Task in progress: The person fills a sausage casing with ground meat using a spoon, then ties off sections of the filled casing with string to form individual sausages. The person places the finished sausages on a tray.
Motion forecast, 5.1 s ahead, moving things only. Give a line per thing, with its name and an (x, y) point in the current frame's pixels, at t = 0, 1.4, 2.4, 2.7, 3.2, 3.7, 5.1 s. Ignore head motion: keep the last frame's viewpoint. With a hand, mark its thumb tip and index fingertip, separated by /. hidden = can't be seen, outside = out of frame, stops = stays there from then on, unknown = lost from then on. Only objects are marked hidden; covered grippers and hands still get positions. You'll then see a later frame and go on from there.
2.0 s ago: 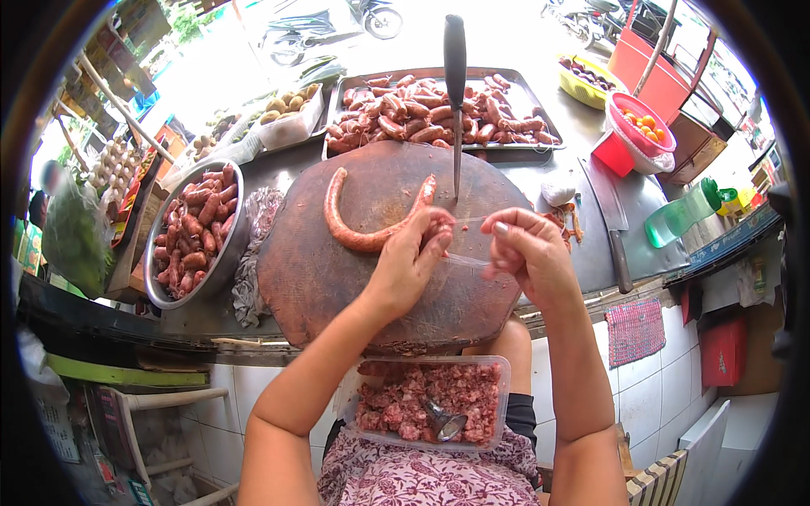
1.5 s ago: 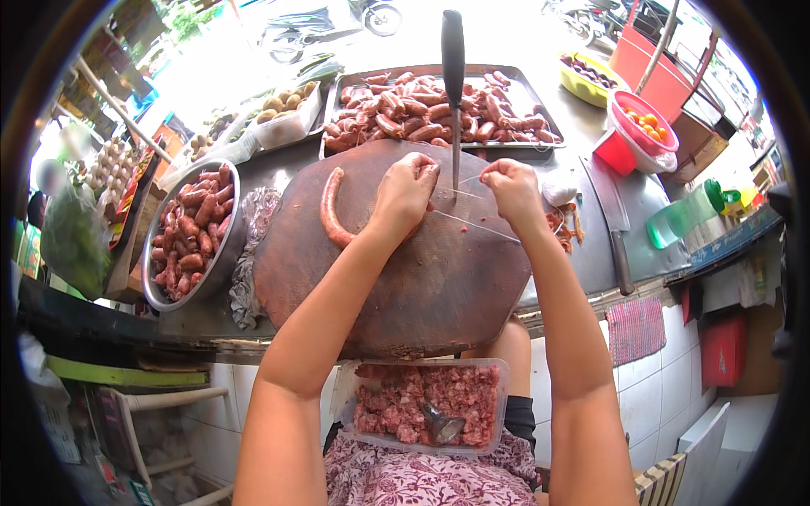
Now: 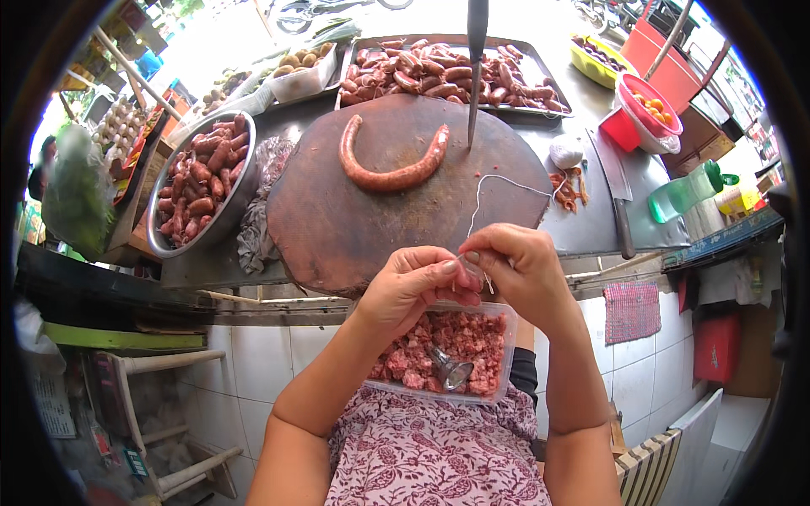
long curved sausage: (390, 181) (390, 181) (390, 181) (390, 181) (390, 181) (390, 181) (390, 222)
white string: (478, 202) (531, 242) (533, 246) (520, 265) (511, 275) (488, 277) (515, 264)
left hand: (446, 261)/(462, 273) (448, 303)/(459, 321) (431, 313)/(434, 302) (425, 311)/(433, 292) (423, 299)/(429, 303) (389, 217)/(409, 233) (424, 243)/(429, 212)
right hand: (478, 255)/(469, 242) (463, 286)/(472, 286) (424, 303)/(428, 290) (424, 318)/(429, 304) (438, 306)/(441, 298) (439, 314)/(417, 307) (430, 272)/(435, 257)

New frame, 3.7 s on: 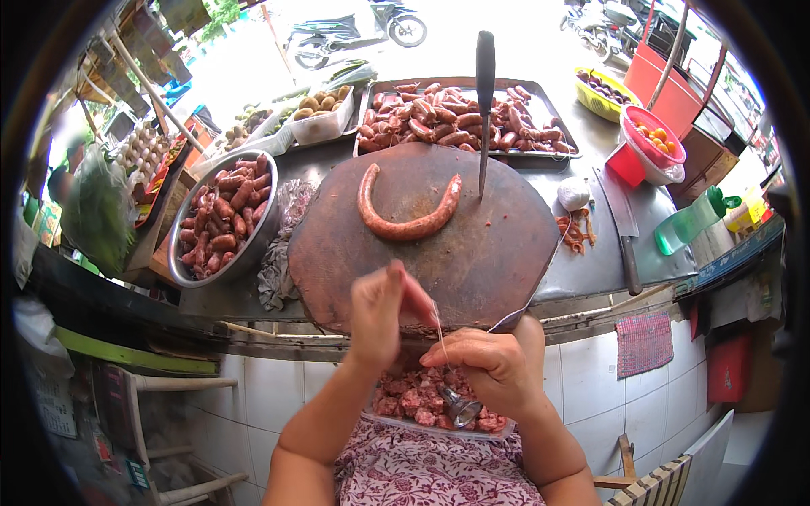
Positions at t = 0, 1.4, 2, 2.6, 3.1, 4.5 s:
long curved sausage: (405, 230) (402, 276) (405, 288) (392, 282) (371, 256) (399, 237)
white string: (496, 324) (522, 310) (526, 308) (475, 307) (507, 241) (469, 260)
left hand: (405, 268)/(423, 281) (437, 293)/(442, 263) (423, 332)/(426, 344) (412, 306)/(410, 333) (443, 229)/(436, 255) (408, 259)/(441, 277)
right hand: (450, 357)/(430, 352) (442, 319)/(448, 305) (439, 325)/(434, 310) (581, 232)/(570, 239) (600, 195)/(592, 200) (485, 282)/(483, 280)

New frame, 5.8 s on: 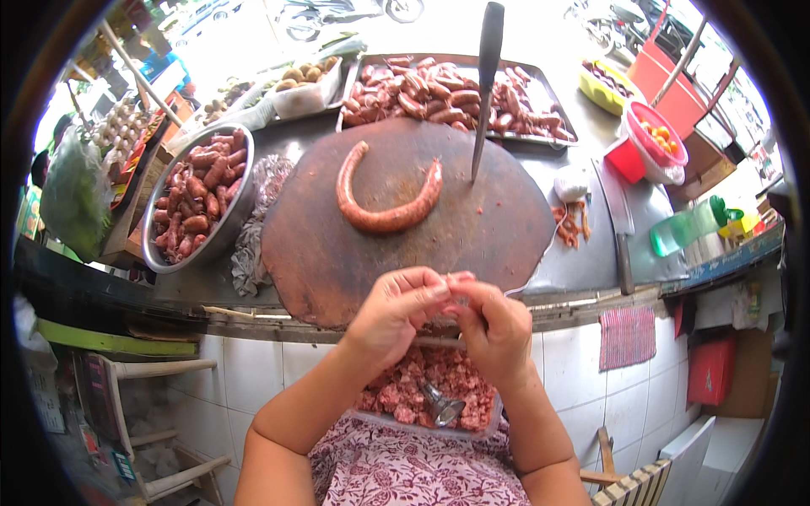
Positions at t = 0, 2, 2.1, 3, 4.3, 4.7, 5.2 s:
long curved sausage: (385, 221) (385, 221) (371, 227) (380, 259) (363, 283) (370, 276) (369, 276)
white string: (516, 290) (451, 321) (445, 320) (463, 262) (493, 266) (491, 282) (496, 278)
short sausage link: hidden hidden hidden hidden (447, 290) (426, 312) (433, 313)
left hand: (444, 288)/(448, 293) (442, 218)/(431, 230) (440, 212)/(425, 217) (420, 277)/(440, 287) (436, 296)/(431, 287) (426, 313)/(412, 316) (412, 321)/(404, 319)
right hand: (454, 296)/(458, 288) (447, 325)/(424, 297) (446, 325)/(424, 295) (447, 300)/(429, 260) (578, 219)/(566, 220) (588, 203)/(581, 213) (600, 223)/(592, 225)

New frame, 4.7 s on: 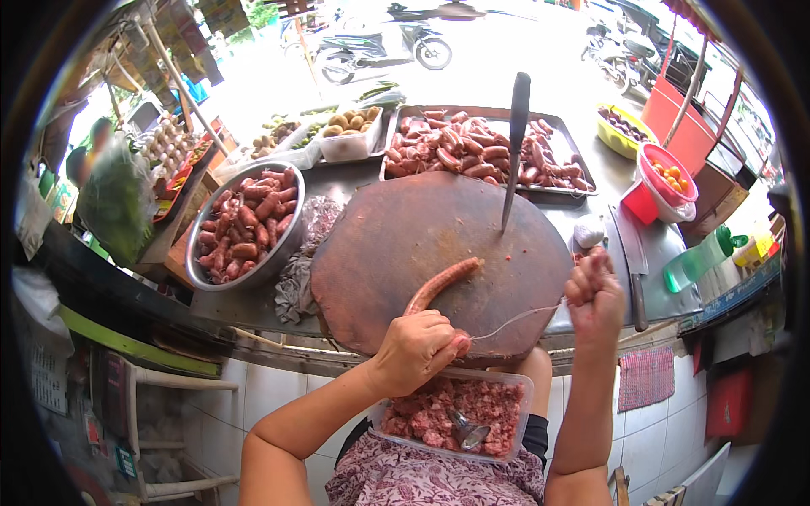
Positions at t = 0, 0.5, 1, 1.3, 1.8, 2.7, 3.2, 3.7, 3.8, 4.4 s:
long curved sausage: (415, 309) (411, 311) (430, 270) (447, 223) (432, 206) (436, 212) stops
white string: (516, 319) (521, 318) (559, 298) (532, 303) (533, 300) (526, 223) (525, 222) (514, 230) (513, 228) (488, 309)
short sausage link: (461, 343) (466, 345) (507, 300) (524, 248) (507, 243) (479, 234) hidden hidden hidden hidden
left hand: (461, 343)/(448, 346) (447, 351)/(440, 350) (488, 304)/(478, 303) (499, 243)/(493, 247) (492, 215)/(488, 210) (492, 226)/(493, 221) (487, 204)/(485, 198) (442, 117)/(445, 117) (443, 129)/(445, 128) (473, 323)/(482, 337)
right hand: (600, 247)/(594, 256) (612, 264)/(606, 266) (500, 313)/(494, 288) (518, 257)/(516, 243) (519, 221)/(519, 211) (556, 229)/(546, 232) (546, 213)/(543, 216) (527, 236)/(525, 235) (528, 235)/(525, 234) (506, 298)/(502, 283)

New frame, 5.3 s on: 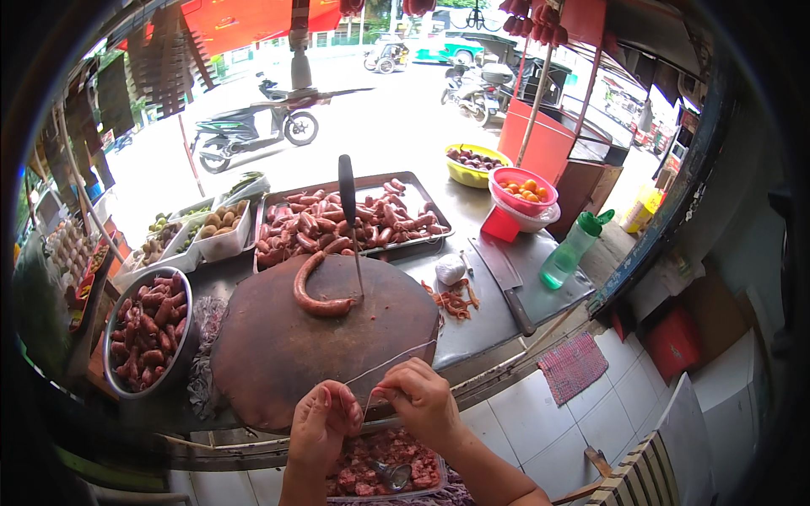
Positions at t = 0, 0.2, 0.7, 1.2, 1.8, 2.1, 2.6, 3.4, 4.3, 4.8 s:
long curved sausage: (301, 293) (301, 293) (301, 293) (301, 293) (301, 293) (301, 290) (317, 368) (311, 369) (315, 381) (312, 325)
white string: (386, 362) (416, 361) (424, 368) (373, 417) (371, 410) (370, 411) (368, 387) (372, 402) (378, 380) (373, 269)
left hand: (319, 389)/(346, 400) (356, 417)/(365, 426) (364, 413)/(361, 402) (353, 411)/(357, 413) (356, 338)/(351, 328) (343, 316)/(340, 304) (363, 405)/(361, 388) (348, 386)/(357, 389) (330, 385)/(321, 406) (348, 267)/(350, 265)
right hand: (381, 390)/(384, 386) (366, 400)/(363, 394) (351, 419)/(364, 416) (362, 420)/(364, 407) (371, 424)/(357, 415) (374, 410)/(360, 393) (373, 386)/(371, 381) (394, 412)/(378, 405) (437, 301)/(430, 309) (403, 268)/(404, 268)

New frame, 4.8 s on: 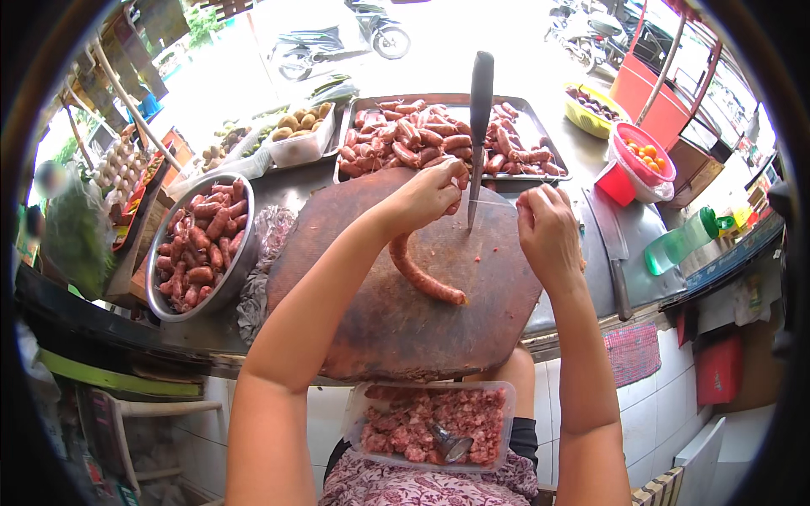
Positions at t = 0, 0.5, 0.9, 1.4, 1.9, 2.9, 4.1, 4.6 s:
long curved sausage: (401, 257) (405, 257) (405, 257) (405, 257) (405, 257) (405, 257) (390, 336) (383, 340)
white string: (489, 202) (476, 298) (467, 303) (456, 344) (524, 339) (524, 350) (456, 356) hidden
left hand: (457, 192)/(459, 191) (467, 306)/(467, 302) (388, 351)/(418, 350) (404, 355)/(433, 369) (452, 373)/(453, 357) (411, 341)/(452, 358) (456, 354)/(466, 333) (463, 387)/(465, 389)
right hand: (524, 209)/(525, 209) (484, 300)/(485, 293) (484, 324)/(481, 307) (471, 359)/(474, 351) (432, 383)/(444, 376) (463, 381)/(445, 379) (456, 367)/(458, 369) (467, 380)/(475, 372)

